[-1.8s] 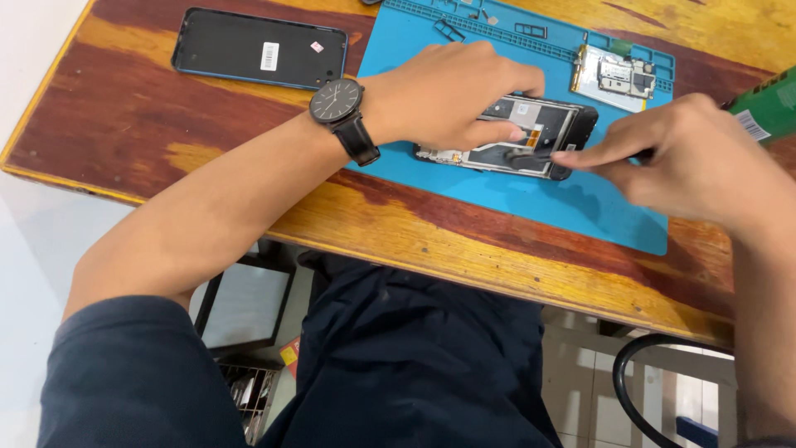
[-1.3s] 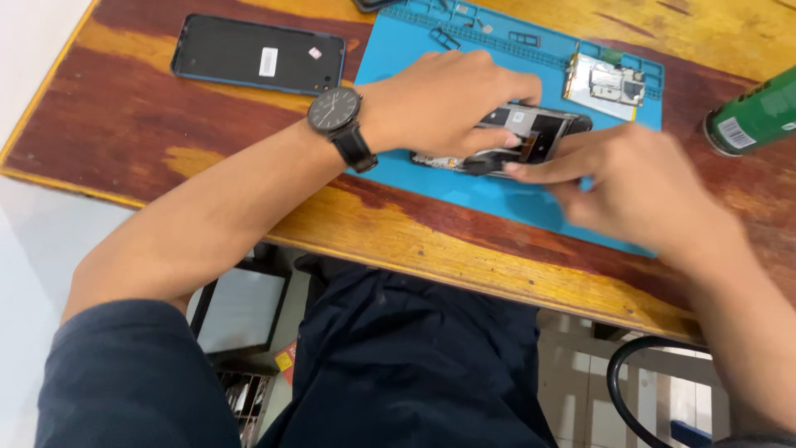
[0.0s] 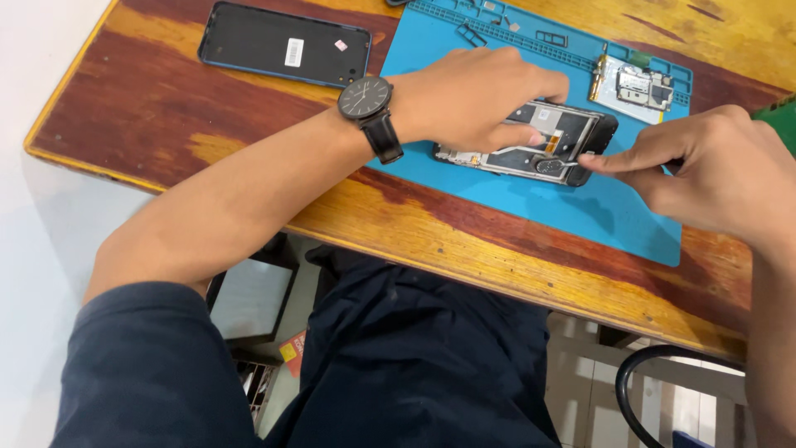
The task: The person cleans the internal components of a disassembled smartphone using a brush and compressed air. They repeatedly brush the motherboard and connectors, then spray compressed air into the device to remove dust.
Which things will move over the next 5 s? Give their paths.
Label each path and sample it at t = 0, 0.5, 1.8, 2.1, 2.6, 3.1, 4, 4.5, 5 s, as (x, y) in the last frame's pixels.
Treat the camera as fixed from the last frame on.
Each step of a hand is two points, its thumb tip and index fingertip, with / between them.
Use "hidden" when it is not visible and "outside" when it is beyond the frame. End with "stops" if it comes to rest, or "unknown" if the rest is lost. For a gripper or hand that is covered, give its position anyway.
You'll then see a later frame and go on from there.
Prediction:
black cleaning brush: (628, 165) (608, 165) (629, 160) (634, 151) (596, 166) (600, 172) (629, 171) (609, 166) (585, 184)
right hand: (603, 172)/(599, 164) (617, 173)/(580, 163) (602, 176)/(580, 158) (604, 168)/(582, 144) (587, 180)/(561, 164) (594, 180)/(561, 168) (605, 184)/(587, 168) (601, 179)/(561, 165) (594, 192)/(545, 176)

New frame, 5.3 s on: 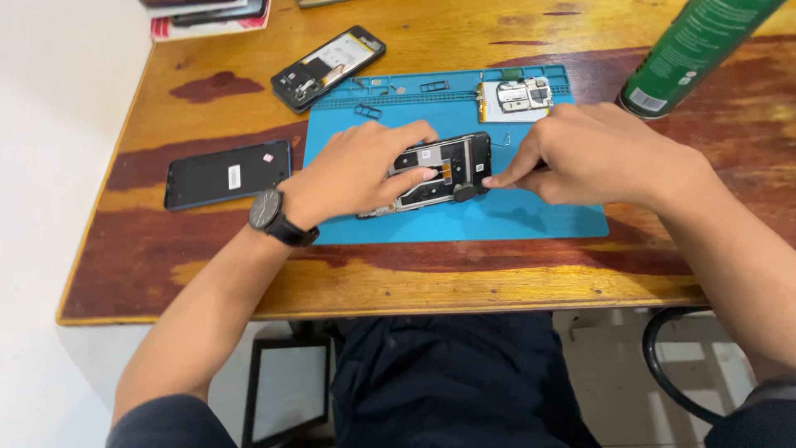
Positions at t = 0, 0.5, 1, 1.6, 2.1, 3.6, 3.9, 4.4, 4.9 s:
black cleaning brush: (525, 174) (527, 139) (515, 150) (511, 155) (513, 141) (494, 142) (494, 146) (482, 157) (477, 150)
left hand: (427, 175)/(429, 153) (436, 179)/(438, 142) (430, 180)/(448, 133) (430, 178)/(443, 133) (432, 179)/(449, 133) (423, 180)/(447, 134) (424, 178)/(444, 135) (427, 185)/(438, 125) (427, 188)/(433, 132)
right hand: (523, 188)/(504, 183) (525, 140)/(507, 123) (524, 155)/(507, 152) (512, 159)/(498, 155) (506, 148)/(513, 142) (491, 144)/(492, 138) (489, 150)/(488, 142) (474, 161)/(483, 153) (467, 156)/(477, 152)

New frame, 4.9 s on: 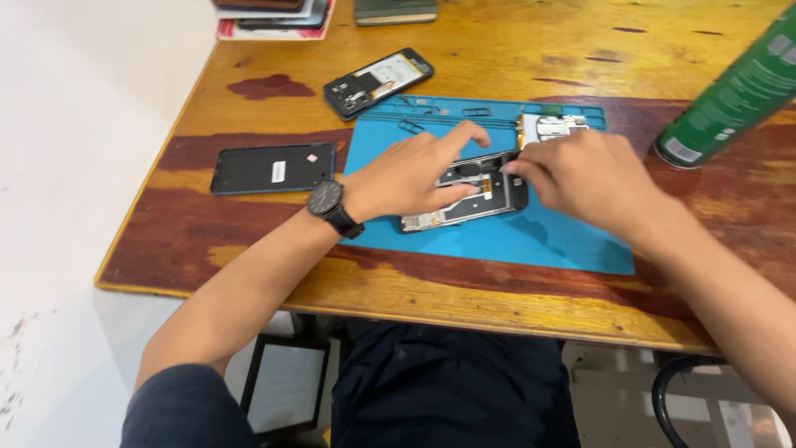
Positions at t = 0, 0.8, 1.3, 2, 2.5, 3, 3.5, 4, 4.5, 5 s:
disassembled phone frame with orange flex cable: (465, 194) (460, 193) (460, 191) (459, 188) (452, 188) (453, 190) (450, 186) stops
black cleaning brush: (520, 165) (497, 175) (512, 164) (540, 163) (548, 170) (541, 158) (549, 178) (511, 195) (594, 154) (550, 188)
left hand: (466, 197)/(480, 144) (470, 192)/(477, 142) (470, 192)/(478, 147) (466, 191)/(478, 150) (459, 189)/(469, 149) (461, 187)/(470, 147) (457, 185)/(467, 144) stops
right hand: (510, 171)/(519, 167) (496, 174)/(507, 168) (508, 166)/(520, 161) (528, 167)/(558, 161) (531, 174)/(558, 170) (529, 162)/(549, 166) (528, 191)/(559, 190) (486, 205)/(514, 201) (576, 162)/(594, 160) (551, 199)/(507, 183)

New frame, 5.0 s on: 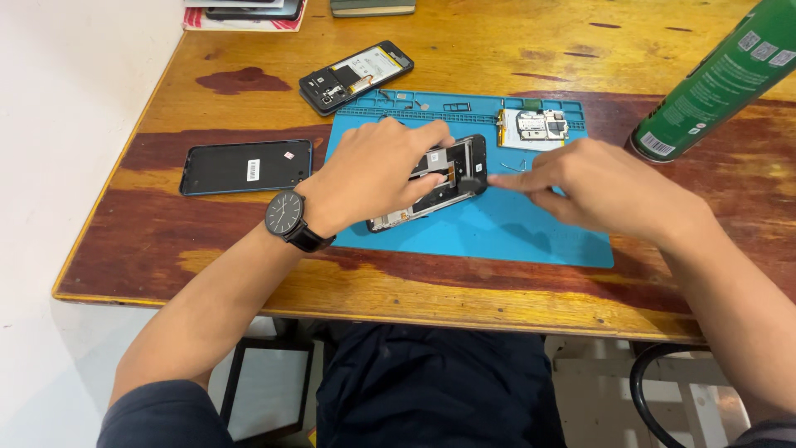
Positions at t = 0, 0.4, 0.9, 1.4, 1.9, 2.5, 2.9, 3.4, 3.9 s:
disassembled phone frame with orange flex cable: (428, 183) (425, 181) (404, 155) (409, 145) (416, 129) (434, 142) stops
black cleaning brush: (527, 187) (557, 150) (552, 168) (557, 161) stops
left hand: (438, 180)/(444, 145) (437, 179)/(445, 146) (416, 154)/(424, 117) (411, 141)/(410, 86) (423, 123)/(421, 95) (434, 129)/(429, 109) stops
right hand: (529, 198)/(485, 182) (562, 157)/(543, 146) (536, 180)/(530, 153) (533, 170)/(519, 152) (530, 184)/(523, 169) (477, 175)/(463, 165) stops

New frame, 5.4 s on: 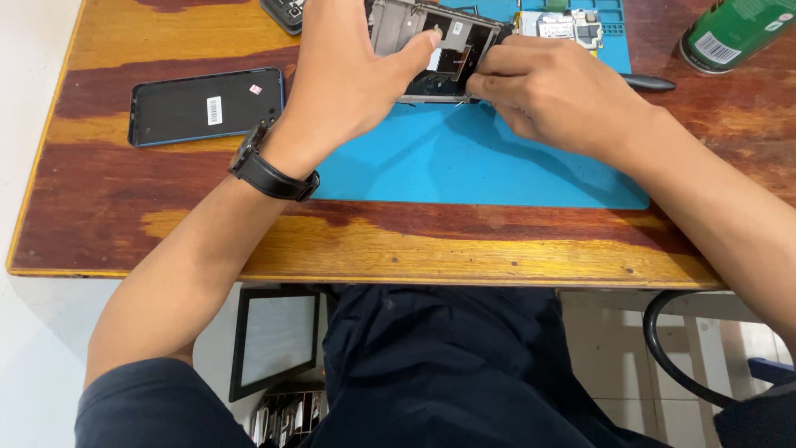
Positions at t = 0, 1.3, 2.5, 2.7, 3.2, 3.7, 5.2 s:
disassembled phone frame with orange flex cable: (435, 52) (438, 54) (462, 9) (468, 14) (475, 27) (473, 30) (439, 27)
left hand: (428, 33)/outside (433, 37)/(428, 5) (445, 8)/outside (453, 17)/outside (458, 24)/outside (452, 28)/outside (424, 3)/outside
right hand: (490, 99)/(468, 84) (506, 112)/(470, 96) (467, 79)/(467, 73) (450, 94)/(449, 82) (448, 99)/(443, 88) (448, 105)/(439, 89) (506, 45)/(499, 39)

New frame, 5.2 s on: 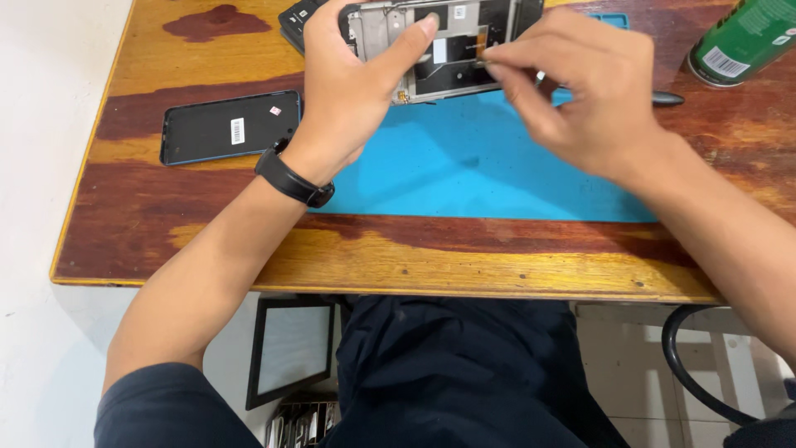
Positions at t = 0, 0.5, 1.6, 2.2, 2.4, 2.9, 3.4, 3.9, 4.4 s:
disassembled phone frame with orange flex cable: (442, 47) (432, 47) (359, 12) (367, 16) (371, 23) (383, 24) (401, 21) (408, 30) (409, 30)
black cleaning brush: (609, 95) hidden (595, 91) (560, 64) (545, 79) (525, 64) (491, 68) (456, 101) (475, 142)
left hand: (427, 27)/(412, 2) (419, 24)/(405, 5) outside outside (355, 2)/outside (366, 4)/outside (382, 11)/outside (389, 23)/(361, 13) (390, 28)/(359, 14)
right hand: (504, 62)/(496, 57) (524, 52)/(528, 47) (609, 104)/(617, 86) (569, 89)/(520, 69) (574, 85)/(522, 72) (543, 86)/(494, 75) (505, 93)/(461, 71) (473, 120)/(429, 96) (490, 154)/(452, 142)

